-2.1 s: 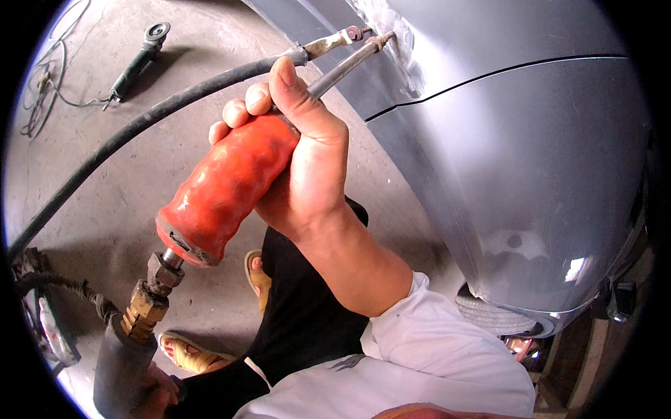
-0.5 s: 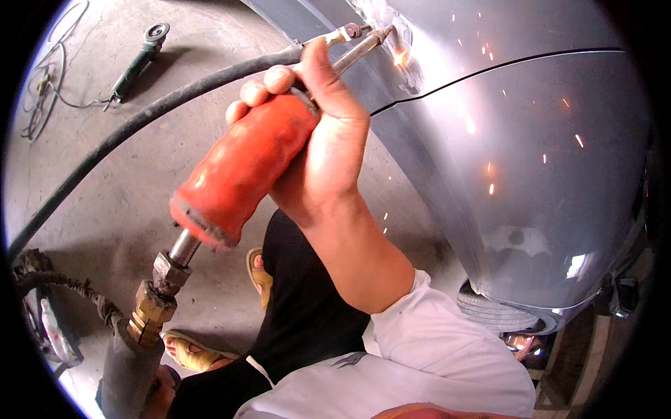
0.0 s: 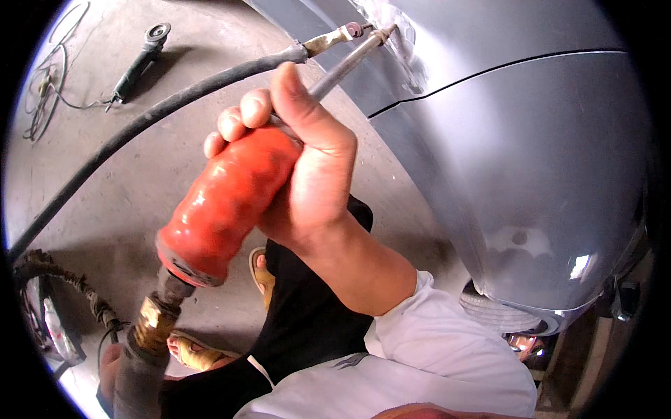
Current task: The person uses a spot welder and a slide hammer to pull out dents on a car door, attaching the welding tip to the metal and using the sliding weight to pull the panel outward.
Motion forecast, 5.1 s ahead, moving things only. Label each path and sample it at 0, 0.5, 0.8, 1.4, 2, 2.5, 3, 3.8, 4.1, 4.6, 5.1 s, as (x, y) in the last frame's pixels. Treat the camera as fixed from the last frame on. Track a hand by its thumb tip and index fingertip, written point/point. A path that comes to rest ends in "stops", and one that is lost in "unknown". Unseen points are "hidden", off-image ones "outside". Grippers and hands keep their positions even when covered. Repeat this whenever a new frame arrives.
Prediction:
slide hammer dent puller with red grip: (228, 204) (213, 193) (234, 172) (201, 200) (208, 197) (218, 206) (215, 188) (210, 184) (206, 184) (204, 201) (221, 178)
left hand: (120, 362)/(117, 354) (160, 388)/(152, 372) (160, 383)/(143, 352) (143, 381)/(140, 371) (149, 382)/(139, 355) (139, 386)/(129, 371) (157, 402)/(153, 372) (157, 395)/(156, 382) (156, 391)/(154, 383) (156, 392)/(161, 393) (152, 386)/(147, 364)
right hand: (309, 67)/(280, 111) (298, 57)/(252, 111) (320, 43)/(285, 93) (268, 69)/(254, 119) (277, 60)/(251, 107) (301, 69)/(272, 112) (280, 57)/(247, 104) (270, 56)/(273, 104) (273, 54)/(254, 102) (273, 47)/(243, 91) (297, 44)/(266, 90)

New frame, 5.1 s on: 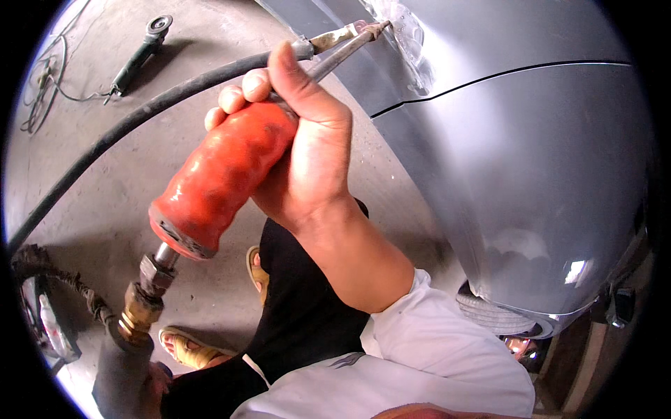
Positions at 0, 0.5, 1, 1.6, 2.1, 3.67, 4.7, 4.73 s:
slide hammer dent puller with red grip: (222, 177) (221, 173) (241, 148) (207, 182) (213, 180) (212, 194) (201, 184) (204, 181)
left hand: (149, 387)/(144, 364) (147, 388)/(149, 372) (147, 389)/(151, 389) (124, 365)/(117, 351) (151, 373)/(119, 339) (148, 369)/(130, 342) (151, 388)/(149, 367) (151, 388)/(149, 367)
right hand: (309, 40)/(274, 87) (306, 40)/(267, 83) (333, 22)/(291, 68) (287, 42)/(251, 93) (302, 40)/(268, 79) (318, 30)/(273, 84) (293, 32)/(249, 86) (298, 28)/(252, 82)

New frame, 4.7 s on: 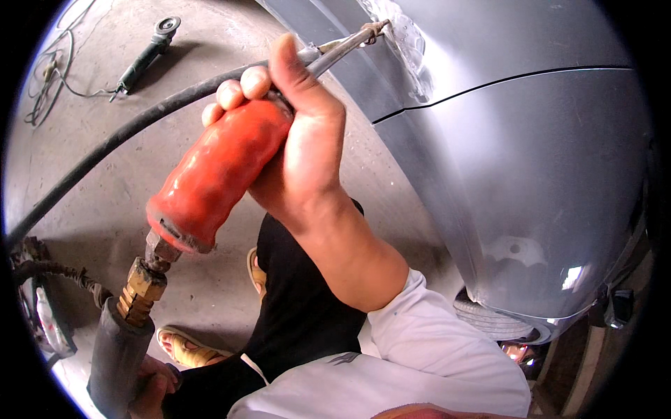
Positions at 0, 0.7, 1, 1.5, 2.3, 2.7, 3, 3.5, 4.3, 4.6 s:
slide hammer dent puller with red grip: (218, 174) (218, 190) (219, 175) (221, 167) (214, 176) (218, 173) (221, 156) (219, 174) (215, 168) (242, 133)
left hand: (150, 384)/(148, 363) (140, 364)/(116, 337) (135, 379)/(134, 335) (100, 364)/(123, 336) (146, 387)/(139, 356) (148, 382)/(140, 356) (147, 378)/(140, 354) (129, 367)/(116, 348) (157, 368)/(124, 335) (152, 369)/(133, 341)
right hand: (316, 35)/(272, 82) (319, 46)/(274, 95) (311, 39)/(277, 76) (323, 31)/(279, 71) (301, 40)/(258, 88) (304, 37)/(268, 79) (318, 17)/(277, 62) (315, 39)/(283, 78) (307, 39)/(270, 79) (329, 15)/(288, 51)

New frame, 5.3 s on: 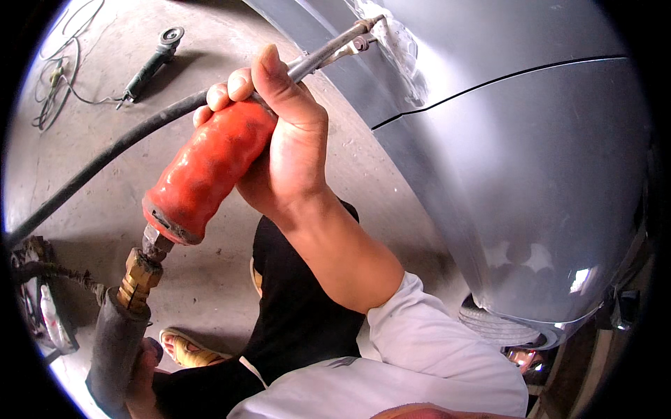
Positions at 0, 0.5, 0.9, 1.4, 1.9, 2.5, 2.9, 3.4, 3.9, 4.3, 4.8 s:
slide hammer dent puller with red grip: (209, 170) (230, 142) (224, 178) (212, 170) (237, 134) (210, 174) (212, 169) (231, 141) (228, 169) (206, 160) (204, 155)
left hand: (136, 354)/(114, 328) (138, 353)/(125, 334) (144, 365)/(116, 331) (146, 358)/(124, 334) (145, 352)/(123, 330) (129, 345)/(117, 330) (143, 358)/(124, 331) (131, 349)/(114, 328) (143, 353)/(116, 323) (146, 359)/(126, 330) (151, 355)/(126, 324)
right hand: (294, 51)/(257, 87) (316, 20)/(272, 60) (321, 48)/(277, 88) (276, 44)/(248, 84) (313, 13)/(274, 54) (272, 48)/(245, 87) (270, 46)/(244, 84) (317, 12)/(273, 56) (303, 34)/(265, 79) (273, 42)/(236, 85) (271, 37)/(234, 81)

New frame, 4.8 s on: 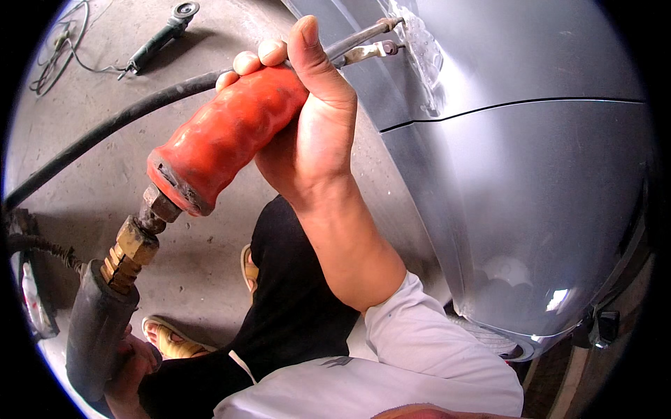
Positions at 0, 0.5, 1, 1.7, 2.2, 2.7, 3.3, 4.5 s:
slide hammer dent puller with red grip: (226, 136) (263, 100) (251, 152) (231, 136) (269, 96) (231, 141) (226, 136) (219, 166)
left hand: (140, 350)/(113, 314) (134, 345)/(112, 323) (112, 338)/(85, 315) (147, 360)/(125, 327) (106, 332)/(105, 316) (115, 327)/(90, 307) (138, 342)/(122, 323) (134, 340)/(121, 329)
right hand: (336, 24)/(282, 61) outside/(315, 27) (372, 32)/(319, 65) (333, 16)/(288, 55) (381, 5)/(324, 31) (344, 24)/(292, 54) (325, 26)/(278, 62) (285, 75)/(283, 96)

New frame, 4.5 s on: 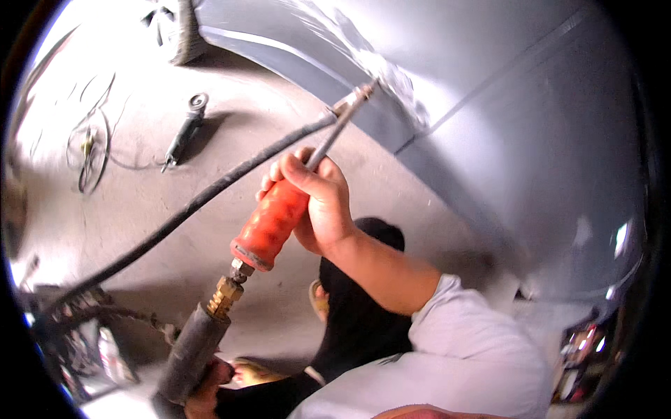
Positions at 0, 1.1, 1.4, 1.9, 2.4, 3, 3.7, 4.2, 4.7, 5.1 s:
slide hammer dent puller with red grip: (270, 223) (290, 241) (302, 225) (292, 232) (286, 230) (300, 236) (283, 225) (298, 232) (101, 144) (36, 154)
left hand: (223, 365)/(211, 358) (211, 365)/(208, 354) (218, 369)/(218, 356) (214, 368)/(212, 353) (222, 370)/(217, 357) (214, 379)/(198, 359) (229, 377)/(213, 358) (212, 361)/(197, 350) (156, 360)/(140, 329) (120, 350)/(103, 327)
right hand: (289, 160)/(295, 169) (327, 162)/(335, 188) (334, 139)/(327, 171) (331, 154)/(335, 183) (327, 157)/(339, 184) (334, 154)/(331, 182) (325, 147)/(328, 175) (338, 146)/(329, 174) (389, 117)/(393, 60) (386, 110)/(369, 56)

